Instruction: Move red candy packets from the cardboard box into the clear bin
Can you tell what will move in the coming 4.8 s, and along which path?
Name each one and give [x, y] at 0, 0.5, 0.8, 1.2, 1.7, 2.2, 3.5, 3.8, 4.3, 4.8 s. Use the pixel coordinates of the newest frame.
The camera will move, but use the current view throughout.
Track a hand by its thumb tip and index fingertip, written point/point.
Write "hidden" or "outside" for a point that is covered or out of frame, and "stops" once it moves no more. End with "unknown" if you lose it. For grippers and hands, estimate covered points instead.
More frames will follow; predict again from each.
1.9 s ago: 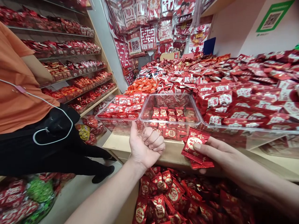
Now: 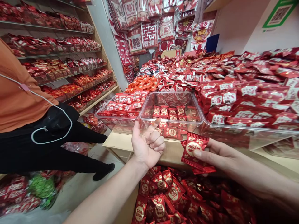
bunch of red candy packets: [197, 153] [196, 153] [197, 154] [196, 158] hidden hidden [195, 167] [195, 168] stops
red candy packet: hidden hidden hidden hidden hidden hidden [204, 141] [167, 101] [160, 120] [161, 121]
left hand: [140, 121]/[160, 120] [135, 120]/[158, 114] [131, 118]/[156, 111] [128, 118]/[157, 110] [126, 117]/[153, 108] [125, 117]/[151, 108] [202, 164]/[194, 147] [200, 167]/[198, 153] [200, 174]/[202, 159] [199, 173]/[204, 160]
right hand: [193, 150]/[181, 135] [194, 151]/[181, 136] [195, 150]/[181, 136] [198, 162]/[181, 141] outside/[181, 223] outside/[182, 212] [211, 151]/[215, 148] [173, 106]/[173, 109] [159, 131]/[162, 127] [160, 128]/[159, 127]

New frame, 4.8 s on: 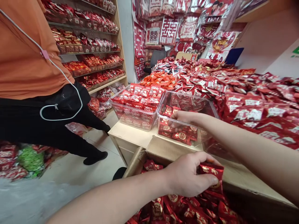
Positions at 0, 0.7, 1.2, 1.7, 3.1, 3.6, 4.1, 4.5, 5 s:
bunch of red candy packets: [212, 177] [212, 178] [212, 179] [212, 177] [222, 189] [222, 189] [222, 189] [221, 189] [221, 191]
left hand: [219, 181]/[222, 169] [219, 183]/[222, 170] [220, 182]/[224, 170] [220, 185]/[223, 171] [233, 200]/[227, 201] [232, 203]/[227, 200] [234, 203]/[227, 202] [233, 204]/[226, 203] [233, 207]/[226, 200]
right hand: [172, 128]/[171, 127] [177, 128]/[178, 127] unknown

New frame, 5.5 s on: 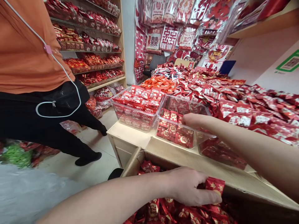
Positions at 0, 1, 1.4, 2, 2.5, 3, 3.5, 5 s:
bunch of red candy packets: [214, 190] [214, 193] [214, 193] [214, 192] [213, 192] [213, 167] [223, 147] hidden
red candy packet: hidden hidden hidden hidden hidden [195, 175] [203, 159] hidden
left hand: [225, 202]/[217, 200] [225, 205]/[221, 196] [228, 206]/[221, 194] [226, 206]/[223, 191] [225, 204]/[223, 201] [214, 156]/[217, 166] [226, 165]/[217, 169] [203, 155]/[198, 156]
right hand: [185, 134]/[186, 132] [162, 120]/[161, 118] [164, 121]/[164, 120] [178, 131]/[181, 130] [181, 138]/[186, 137] [211, 150]/[212, 156] [230, 144]/[222, 143] [168, 108]/[168, 110]

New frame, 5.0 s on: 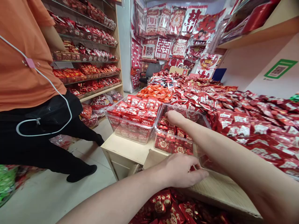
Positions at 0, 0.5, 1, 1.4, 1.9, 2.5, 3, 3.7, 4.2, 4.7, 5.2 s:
red candy packet: hidden hidden hidden hidden [183, 166] [188, 148] [198, 118] [174, 138] hidden hidden hidden
left hand: [208, 174]/[202, 174] [209, 174]/[202, 173] [209, 173]/[202, 173] [209, 174]/[202, 174] [193, 145]/[193, 151] [193, 145]/[183, 129] [212, 178]/[201, 176] [208, 188]/[201, 181] [201, 179]/[198, 177] outside/[199, 218] outside
right hand: [167, 118]/[167, 119] [175, 125]/[174, 126] [175, 124]/[175, 123] [176, 130]/[177, 129] [176, 118]/[177, 121] [195, 151]/[193, 143] [203, 118]/[206, 120] [171, 149]/[173, 150] outside outside/[199, 212] outside

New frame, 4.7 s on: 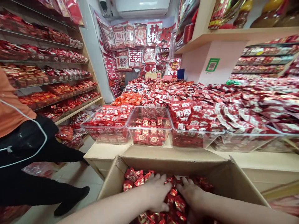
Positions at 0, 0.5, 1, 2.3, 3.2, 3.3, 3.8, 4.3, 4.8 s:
handful of red candy packets: hidden [166, 184] [189, 184] [169, 168] [188, 187] [187, 187] [184, 184] [154, 150] [160, 156]
red candy packet: hidden hidden [178, 165] [181, 160] [154, 115] [153, 123] [153, 130] hidden hidden
left hand: [172, 214]/[172, 186] [164, 208]/[161, 196] [188, 192]/[177, 149] [176, 174]/[177, 164] [185, 196]/[192, 176] [185, 197]/[192, 175] [181, 193]/[189, 174] [160, 153]/[152, 135] [168, 158]/[161, 142]
right hand: outside/[177, 184] [186, 195]/[182, 195] [185, 170]/[193, 173] [185, 160]/[180, 153] [158, 116]/[154, 113] [157, 126]/[153, 126] [154, 139]/[154, 137] [153, 127]/[153, 127] [165, 142]/[168, 146]

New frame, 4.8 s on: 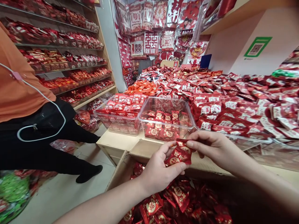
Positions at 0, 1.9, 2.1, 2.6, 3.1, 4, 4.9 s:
handful of red candy packets: [177, 158] [170, 154] [171, 155] [171, 154] [171, 155] [165, 144] [169, 149]
red candy packet: [185, 147] [153, 112] [152, 113] [153, 113] [157, 115] hidden hidden
left hand: [188, 164]/[178, 141] [180, 159]/[177, 156] [181, 160]/[177, 158] [181, 160]/[178, 157] [180, 161]/[178, 158] [170, 144]/[171, 141] [176, 150]/[177, 150]
right hand: [185, 144]/[187, 148] [150, 110]/[151, 110] [152, 114]/[153, 113] [154, 111]/[154, 112] [159, 117]/[159, 116] [156, 105]/[156, 106] [153, 120]/[152, 113]

